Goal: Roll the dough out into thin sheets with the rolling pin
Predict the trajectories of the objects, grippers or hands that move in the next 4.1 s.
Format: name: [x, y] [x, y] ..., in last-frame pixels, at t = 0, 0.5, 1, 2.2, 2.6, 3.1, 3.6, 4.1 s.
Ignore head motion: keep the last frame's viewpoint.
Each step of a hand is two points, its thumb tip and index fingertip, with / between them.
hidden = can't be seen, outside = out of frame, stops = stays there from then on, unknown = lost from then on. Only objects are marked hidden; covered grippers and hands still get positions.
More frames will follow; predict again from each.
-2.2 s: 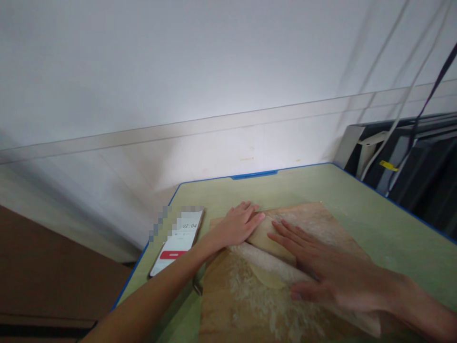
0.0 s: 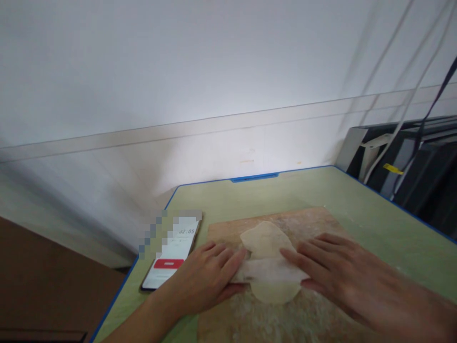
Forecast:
floured wooden rolling pin: [268, 272] [266, 265] [267, 269] [271, 266] [270, 277] [278, 287] [272, 276] [267, 261]
left hand: [248, 291]/[247, 256] [247, 291]/[251, 260] [241, 337]/[255, 256] [241, 290]/[247, 242] [248, 334]/[257, 260] outside/[272, 282] [252, 316]/[255, 256] [244, 271]/[238, 233]
right hand: [311, 285]/[282, 258] [296, 265]/[279, 230] [306, 279]/[285, 240] [291, 236]/[279, 214] [294, 250]/[277, 229] [302, 262]/[279, 236] [297, 238]/[283, 218] [296, 229]/[285, 212]

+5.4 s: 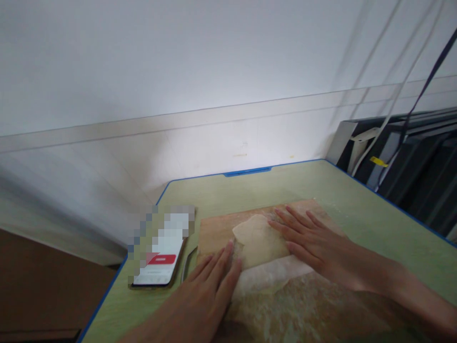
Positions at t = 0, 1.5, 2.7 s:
floured wooden rolling pin: [261, 276] [260, 256] [261, 276]
left hand: [239, 341]/[250, 260] [230, 264]/[231, 235] [227, 335]/[234, 265]
right hand: [287, 251]/[271, 225] [286, 223]/[275, 208] [289, 250]/[270, 227]

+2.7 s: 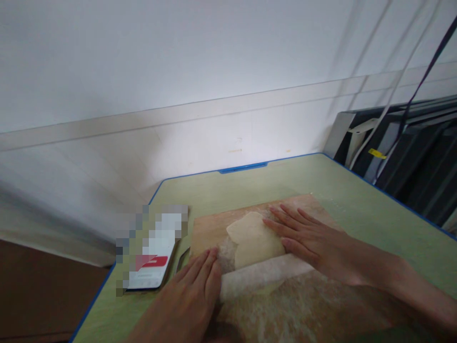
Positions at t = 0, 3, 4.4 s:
floured wooden rolling pin: [256, 276] [250, 258] [252, 276]
left hand: [221, 338]/[228, 266] [219, 291]/[216, 268] [241, 323]/[224, 270]
right hand: [285, 249]/[265, 225] [284, 252]/[265, 220] [285, 259]/[271, 222]

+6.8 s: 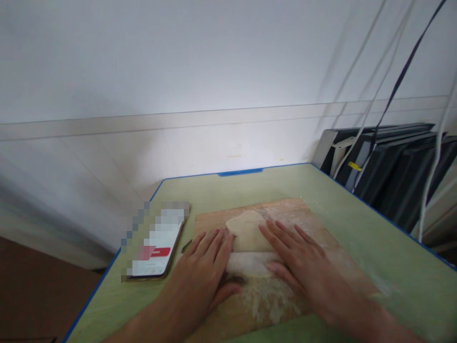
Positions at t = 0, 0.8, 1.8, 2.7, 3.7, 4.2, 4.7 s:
floured wooden rolling pin: [250, 265] [241, 250] [250, 268] [241, 247] [251, 263] [252, 277] [258, 287]
left hand: [238, 291]/[234, 239] [232, 286]/[235, 241] [241, 316]/[240, 254] [233, 268]/[228, 232] [250, 342]/[250, 257] outside/[263, 287] [241, 336]/[270, 302]
right hand: [270, 267]/[261, 230] [245, 212]/[241, 198] [273, 279]/[261, 240] [248, 215]/[241, 205] [260, 235]/[250, 217] [270, 253]/[256, 228] [279, 270]/[261, 239]

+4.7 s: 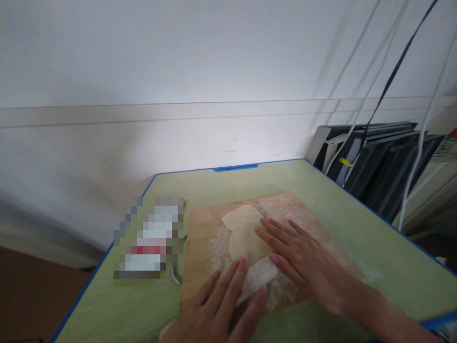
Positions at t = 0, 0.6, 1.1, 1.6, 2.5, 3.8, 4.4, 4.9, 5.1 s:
floured wooden rolling pin: [253, 278] [234, 248] [238, 259] [250, 275] [237, 256] [250, 276] [246, 260] [237, 243] [237, 251]
left hand: [237, 326]/[265, 292] [222, 265]/[226, 227] [235, 297]/[235, 241] [227, 313]/[248, 274] [227, 271]/[231, 235] [236, 335]/[246, 265] [235, 293]/[238, 243] [221, 257]/[222, 225] [221, 276]/[226, 229]
right hand: [274, 262]/[257, 233] [240, 211]/[236, 201] [248, 223]/[243, 204] [269, 242]/[253, 220] [248, 220]/[245, 201] [263, 255]/[251, 228] [256, 237]/[249, 214] [244, 212]/[239, 201] [246, 220]/[243, 202]

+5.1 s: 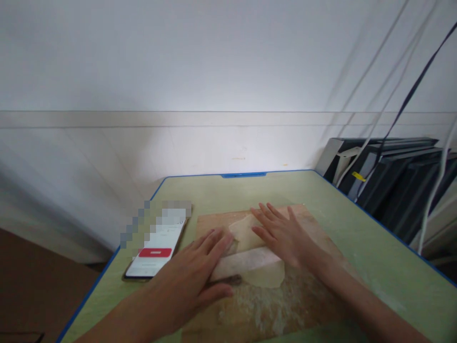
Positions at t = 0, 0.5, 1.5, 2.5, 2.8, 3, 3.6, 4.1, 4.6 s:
floured wooden rolling pin: [244, 262] [257, 282] [248, 266] [256, 280] [257, 285] [259, 290] [253, 270] [249, 260] [245, 291]
left hand: [228, 288]/[235, 239] outside/[249, 271] [238, 283]/[238, 245] [246, 341]/[253, 271] [244, 340]/[254, 275] [244, 341]/[255, 275] [242, 290]/[241, 244] [234, 238]/[231, 216] [231, 285]/[235, 238]
right hand: [254, 230]/[251, 211] [273, 263]/[259, 235] [254, 231]/[248, 211] [267, 252]/[255, 227] [273, 266]/[259, 236] [278, 280]/[263, 245] [263, 244]/[256, 219] [260, 245]/[252, 222] [258, 319]/[253, 266]

